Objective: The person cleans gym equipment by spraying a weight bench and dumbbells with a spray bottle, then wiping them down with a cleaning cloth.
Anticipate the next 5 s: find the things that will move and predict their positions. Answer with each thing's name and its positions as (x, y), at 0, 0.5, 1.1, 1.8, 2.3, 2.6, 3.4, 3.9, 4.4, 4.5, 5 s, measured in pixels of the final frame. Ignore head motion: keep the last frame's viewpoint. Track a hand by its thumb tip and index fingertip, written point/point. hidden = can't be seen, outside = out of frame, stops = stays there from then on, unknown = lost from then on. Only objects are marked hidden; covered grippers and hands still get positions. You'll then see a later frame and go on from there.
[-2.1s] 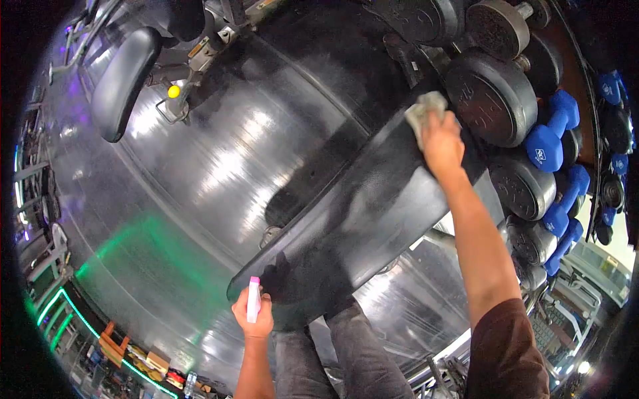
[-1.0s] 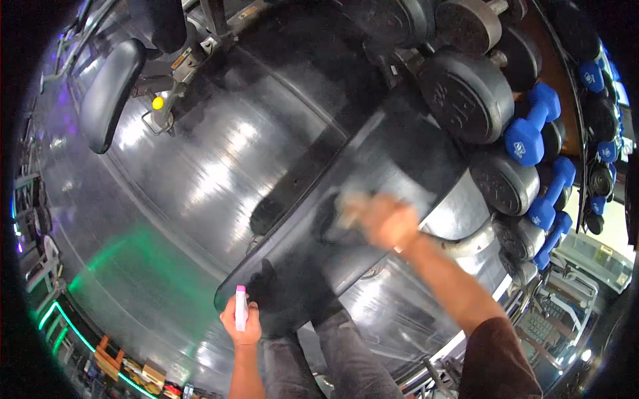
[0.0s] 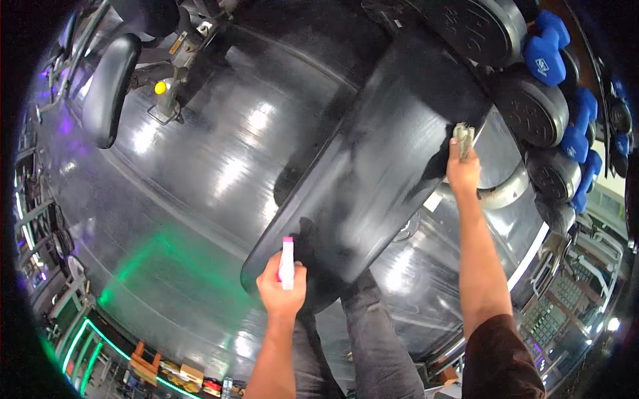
spray bottle with white and pink nozzle: (288, 264) (268, 342) (223, 356) (217, 359) (243, 362) (234, 376) (269, 369) (264, 377) (269, 333) (280, 308) (286, 283)
beige cleaning cloth: (463, 140) (361, 211) (355, 166) (274, 210) (364, 162) (235, 301) (401, 195) (352, 231) (289, 298) (317, 290) (320, 297)
left hand: (296, 264)/(289, 256) (280, 340)/(275, 336) (233, 353)/(231, 349) (225, 354)/(226, 353) (254, 359)/(253, 357) (252, 373)/(248, 371) (291, 365)/(278, 361) (276, 369)/(269, 365) (277, 321)/(276, 317) (293, 292)/(290, 292) (295, 267)/(292, 266)
right hand: (454, 139)/(461, 141) (345, 221)/(363, 214) (350, 177)/(366, 175) (271, 229)/(292, 219) (359, 175)/(374, 171) (246, 307)/(245, 298) (393, 207)/(407, 208) (368, 244)/(363, 235) (301, 316)/(290, 308) (332, 297)/(323, 289) (322, 314)/(319, 302)

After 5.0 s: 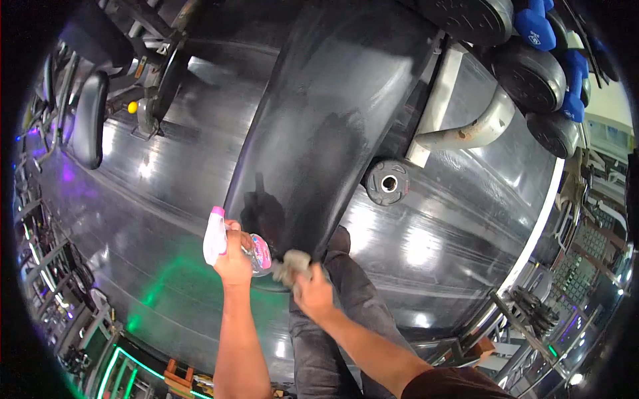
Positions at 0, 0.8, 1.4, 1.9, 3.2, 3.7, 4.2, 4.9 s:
spray bottle with white and pink nozzle: (228, 242) (240, 241) (241, 243) (240, 235) (243, 234) (247, 242) (314, 251) (495, 256)
beige cleaning cloth: (293, 267) (334, 228) (382, 184) (279, 314) (221, 282) (417, 267) (418, 293) (473, 298)
left hand: (234, 225)/(233, 225) (251, 224)/(249, 225) (249, 226)/(247, 225) (255, 221)/(250, 220) (259, 221)/(257, 222) (259, 227)/(257, 226) (325, 240)/(314, 242) (504, 248)/(497, 249)
right hand: (299, 286)/(292, 272) (331, 227)/(350, 224) (388, 185)/(400, 181) (281, 312)/(297, 303) (241, 294)/(235, 289) (409, 287)/(411, 274) (416, 309)/(415, 297) (471, 302)/(473, 293)

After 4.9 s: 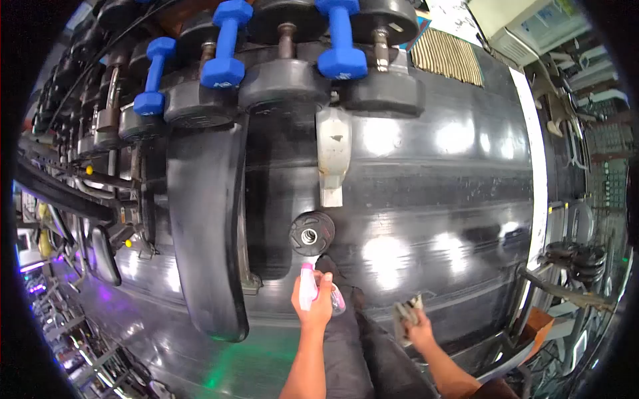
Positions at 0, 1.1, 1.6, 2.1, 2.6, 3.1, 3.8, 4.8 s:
spray bottle with white and pink nozzle: (312, 287) (344, 188) (351, 245) (343, 261) (332, 263) (334, 260) (336, 253) (337, 254)
beige cleaning cloth: (407, 317) (439, 235) (330, 147) (349, 188) (326, 137) (319, 159) (326, 163) (316, 182)
left hand: (327, 276)/(319, 278) (357, 173)/(352, 180) (360, 230)/(355, 235) (349, 249)/(343, 253) (337, 252)/(331, 254) (339, 249)/(332, 250) stops
right hand: (404, 322)/(406, 311) (440, 244)/(437, 236) (353, 152)/(341, 147) (360, 196)/(346, 179) (339, 158)/(325, 143) (337, 169)/(320, 166) (341, 169)/(335, 170) (321, 195)/(319, 190)

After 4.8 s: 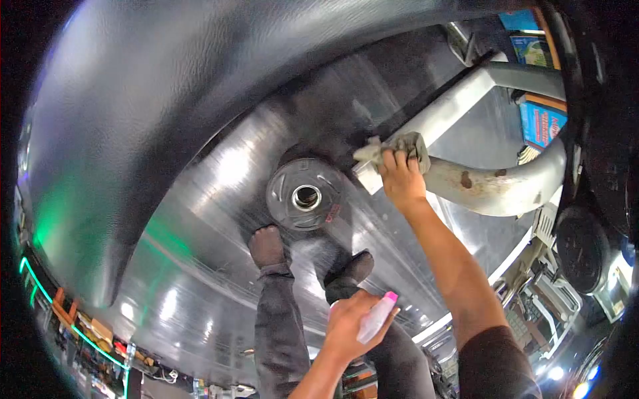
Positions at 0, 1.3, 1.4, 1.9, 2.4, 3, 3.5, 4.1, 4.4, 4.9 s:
spray bottle with white and pink nozzle: (375, 318) (309, 389) outside hidden hidden hidden hidden hidden hidden hidden
beige cleaning cloth: (399, 152) (362, 305) (354, 344) hidden hidden hidden hidden hidden hidden hidden
left hand: (392, 311)/(384, 304) (346, 380)/(335, 379) outside unknown
right hand: (386, 175)/(387, 163) (370, 308)/(373, 301) (369, 348)/(359, 335) unknown

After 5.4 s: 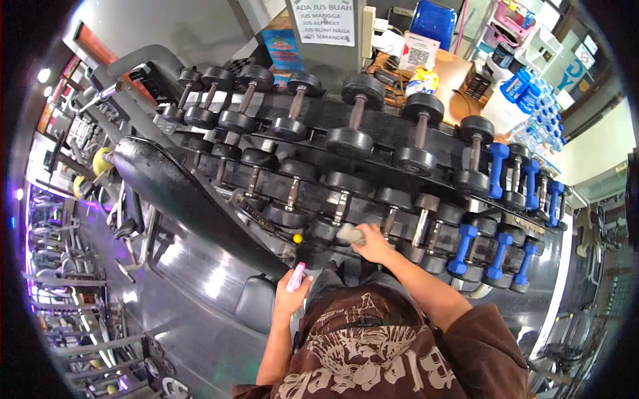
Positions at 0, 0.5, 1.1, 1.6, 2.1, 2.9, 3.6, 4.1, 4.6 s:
spray bottle with white and pink nozzle: (296, 278) (249, 288) (247, 293) (247, 279) (304, 217) (302, 207) (270, 246) (263, 255) (322, 247)
beige cleaning cloth: (350, 234) (336, 242) (345, 240) (326, 236) (369, 251) (336, 174) (312, 165) (359, 181) (383, 212)
left hand: (311, 278)/(304, 279) (265, 291)/(259, 290) (263, 295)/(257, 293) (265, 281)/(260, 276) (313, 218)/(305, 221) (317, 206)/(310, 209) (287, 241)/(281, 244) (280, 249)/(274, 250) (331, 247)/(326, 245)
right hand: (353, 246)/(358, 228) (344, 251)/(343, 241) (352, 251)/(354, 241) (340, 244)/(335, 235) (371, 263)/(379, 257) (344, 189)/(344, 171) (325, 177)/(325, 165) (354, 185)/(363, 179) (377, 210)/(387, 207)

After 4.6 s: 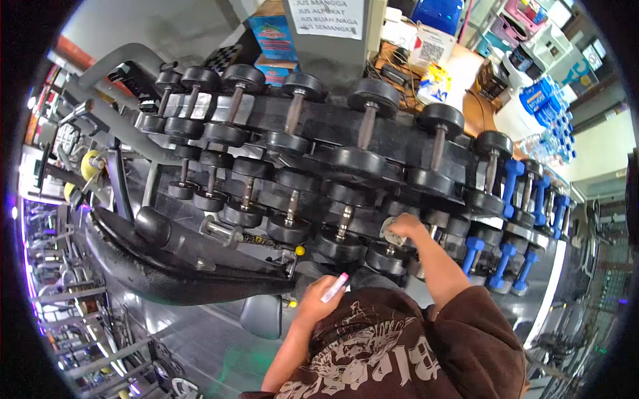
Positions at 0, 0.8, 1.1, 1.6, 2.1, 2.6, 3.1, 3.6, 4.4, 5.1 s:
spray bottle with white and pink nozzle: (334, 288) (340, 287) (322, 288) (314, 289) (316, 297) (332, 316) (374, 337) (381, 326) (382, 324) (379, 310)
beige cleaning cloth: (392, 231) (380, 265) (373, 257) (393, 273) (390, 266) (383, 281) (426, 314) (412, 281) (437, 285) (438, 278)
left hand: (344, 289)/(338, 285) (350, 291)/(342, 287) (335, 289)/(329, 287) (329, 289)/(322, 287) (333, 297)/(326, 295) (347, 319)/(340, 316) (386, 344)/(376, 338) (395, 330)/(387, 326) (399, 324)/(390, 322) (397, 309)/(389, 306)
right hand: (387, 231)/(396, 226) (391, 277)/(389, 269) (382, 272)/(381, 259) (402, 276)/(400, 266) (402, 280)/(403, 269) (391, 291)/(390, 281) (425, 324)/(431, 317) (421, 292)/(420, 279) (439, 296)/(441, 284) (443, 288)/(445, 274)

